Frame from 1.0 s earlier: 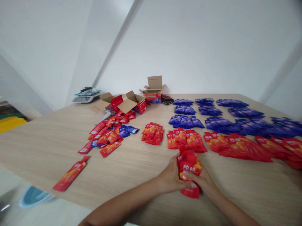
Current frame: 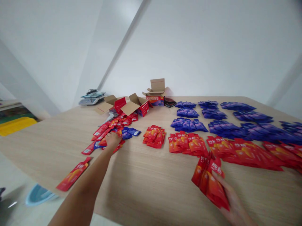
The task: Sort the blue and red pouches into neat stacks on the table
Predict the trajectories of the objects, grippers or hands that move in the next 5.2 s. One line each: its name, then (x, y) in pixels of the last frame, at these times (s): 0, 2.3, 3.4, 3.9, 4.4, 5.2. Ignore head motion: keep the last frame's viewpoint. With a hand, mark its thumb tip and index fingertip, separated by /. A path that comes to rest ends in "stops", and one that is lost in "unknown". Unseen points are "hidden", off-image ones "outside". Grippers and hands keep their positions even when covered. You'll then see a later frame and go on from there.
stack of red pouches: (210, 180) (212, 178) (240, 186) (238, 193) (241, 198) (243, 194)
single red pouch: hidden (164, 187) (176, 174) stops
single red pouch: hidden (178, 165) (198, 167) (200, 166) (207, 170) hidden
right hand: (209, 175)/(206, 173) (209, 171)/(205, 169) (232, 191)/(228, 179) (228, 194)/(232, 174) (229, 199)/(232, 178) (232, 200)/(240, 175)

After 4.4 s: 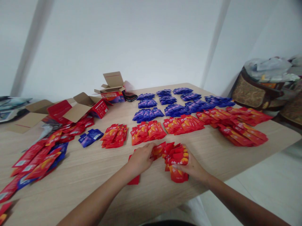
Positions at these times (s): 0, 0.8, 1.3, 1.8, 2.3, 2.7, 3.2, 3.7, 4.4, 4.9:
stack of red pouches: (177, 162) (179, 158) (199, 146) (211, 142) (206, 143) (200, 144) (201, 144) (199, 144) (204, 144) (204, 144)
single red pouch: (134, 172) (134, 172) (134, 172) (134, 172) (134, 172) (134, 172) (134, 172) (134, 172) (134, 168) (156, 163)
left hand: (155, 158)/(158, 147) (182, 170)/(172, 146) (200, 148)/(190, 134) unknown
right hand: (174, 166)/(176, 149) (176, 165)/(180, 144) (195, 143)/(198, 132) (207, 135)/(209, 127) (208, 135)/(206, 129) (207, 137)/(204, 132) (210, 136)/(205, 131) (210, 138)/(204, 133) (187, 158)/(179, 152) (164, 171)/(162, 151)

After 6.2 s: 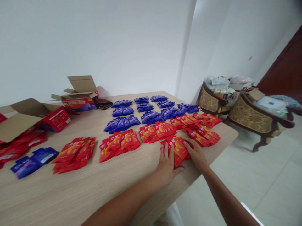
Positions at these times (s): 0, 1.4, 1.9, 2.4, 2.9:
stack of red pouches: (176, 150) (177, 150) (177, 151) (175, 151) (170, 154)
right hand: (185, 141)/(183, 139) (192, 139)/(186, 138) (192, 138)/(186, 137) (188, 139)/(182, 138) (181, 140)/(177, 134)

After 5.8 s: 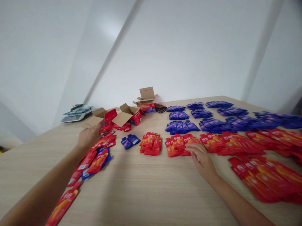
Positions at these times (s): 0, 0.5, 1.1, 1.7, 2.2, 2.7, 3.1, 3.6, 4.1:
bunch of red pouches: hidden hidden (174, 162) (179, 174) (177, 166) (175, 170) (173, 169) (162, 160) (172, 168)
left hand: (99, 131)/(98, 129) (104, 136)/(102, 135) (176, 163)/(175, 161) (165, 158)/(171, 156) (166, 153)/(168, 155) (175, 159)/(172, 158) (168, 155)/(175, 155) (159, 152)/(160, 148) (166, 154)/(168, 155)
right hand: (192, 152)/(185, 150) (192, 152)/(185, 150) (176, 159)/(174, 160) (184, 174)/(184, 174) (183, 162)/(180, 158) (176, 172)/(177, 164) (180, 168)/(176, 159) (181, 194)/(174, 169) (184, 166)/(179, 155)

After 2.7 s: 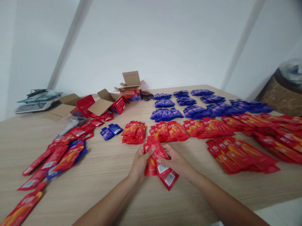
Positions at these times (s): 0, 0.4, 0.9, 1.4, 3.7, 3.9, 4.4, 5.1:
bunch of red pouches: (157, 158) (155, 158) (144, 150) (153, 157) (156, 155) (157, 153) (163, 148) (157, 154)
handful of red pouches: hidden hidden hidden hidden (69, 127) (107, 136) (140, 147) (116, 158)
left hand: (156, 148)/(154, 147) (150, 144)/(157, 144) (141, 142)/(142, 138) (147, 144)/(150, 144) (74, 125)/(71, 120) (107, 134)/(106, 132) (141, 140)/(137, 135) (117, 152)/(118, 151)
right hand: (157, 160)/(159, 152) (162, 156)/(158, 148) (162, 179)/(156, 156) (166, 153)/(161, 143) (151, 159)/(151, 155) (155, 155)/(154, 148) (160, 150)/(157, 142) (155, 163)/(152, 155)

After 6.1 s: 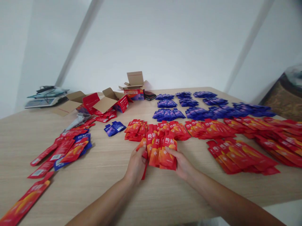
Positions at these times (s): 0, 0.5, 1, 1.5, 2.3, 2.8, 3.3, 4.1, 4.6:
bunch of red pouches: (165, 152) (163, 150) (163, 155) (162, 155) (161, 153) (160, 153) (158, 150) (158, 153) (161, 152)
left hand: (149, 145)/(151, 141) (152, 149)/(148, 141) (153, 145)/(154, 145) (146, 163)/(143, 159) (162, 157)/(162, 147) (159, 157)/(161, 149) (154, 155)/(155, 148) (156, 153)/(155, 145) (151, 152)/(155, 147)
right hand: (165, 148)/(162, 145) (168, 146)/(164, 144) (163, 154)/(162, 149) (165, 151)/(163, 148) (165, 149)/(164, 144) (167, 144)/(164, 143) (171, 143)/(169, 141) (168, 145)/(167, 144) (171, 143)/(171, 141)

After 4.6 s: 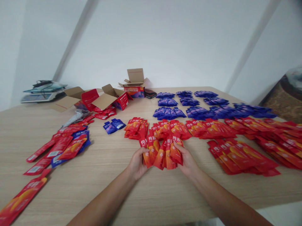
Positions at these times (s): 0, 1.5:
left hand: (151, 151)/(156, 146) (167, 162)/(163, 146)
right hand: (172, 143)/(172, 141) (168, 148)/(171, 140)

